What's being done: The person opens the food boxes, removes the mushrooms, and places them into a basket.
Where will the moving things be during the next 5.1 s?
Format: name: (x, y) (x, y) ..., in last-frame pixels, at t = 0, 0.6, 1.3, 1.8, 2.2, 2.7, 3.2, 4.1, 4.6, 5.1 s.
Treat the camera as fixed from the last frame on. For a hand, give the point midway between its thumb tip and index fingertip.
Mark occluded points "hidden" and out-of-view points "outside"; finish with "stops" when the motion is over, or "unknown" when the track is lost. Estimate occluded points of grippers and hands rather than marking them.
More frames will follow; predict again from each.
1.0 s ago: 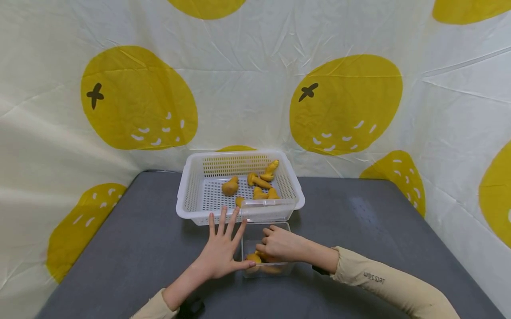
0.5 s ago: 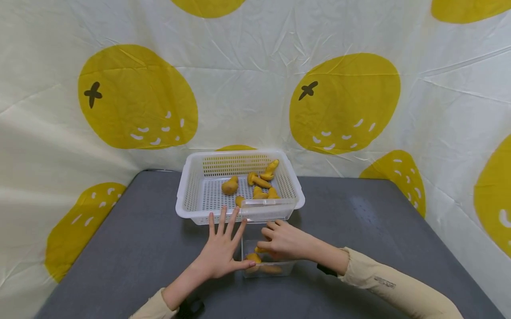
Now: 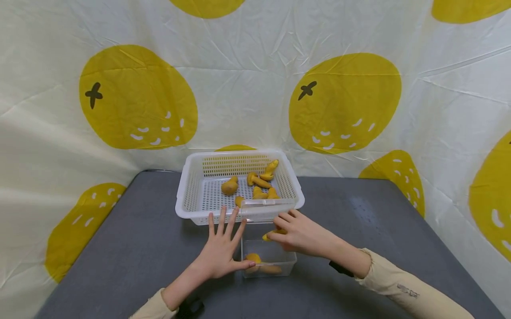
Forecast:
slender yellow mushroom: (271, 235) (302, 207) (306, 164) (278, 159) (258, 159) (242, 152) (238, 151) (213, 205) stops
right hand: (281, 240) (302, 214) (308, 172) (282, 163) (260, 162) (247, 153) (244, 151) (258, 157) (286, 178) (290, 203)

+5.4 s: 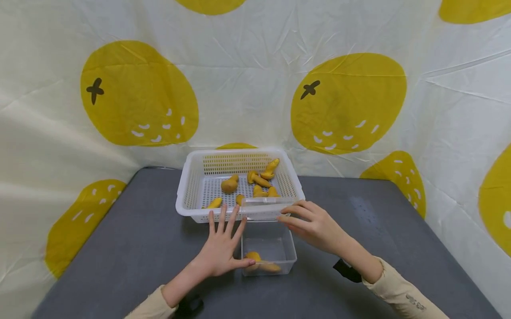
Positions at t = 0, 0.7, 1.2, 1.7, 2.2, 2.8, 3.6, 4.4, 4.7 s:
large brown mushroom with thick orange stem: (262, 262) (262, 262) (262, 260) (263, 257) (265, 246) (279, 231) (313, 187) (282, 160) (263, 161)
right hand: (286, 225) (261, 259) (256, 263) (259, 253) (261, 242) (278, 225) (312, 179) (282, 153) (264, 154)

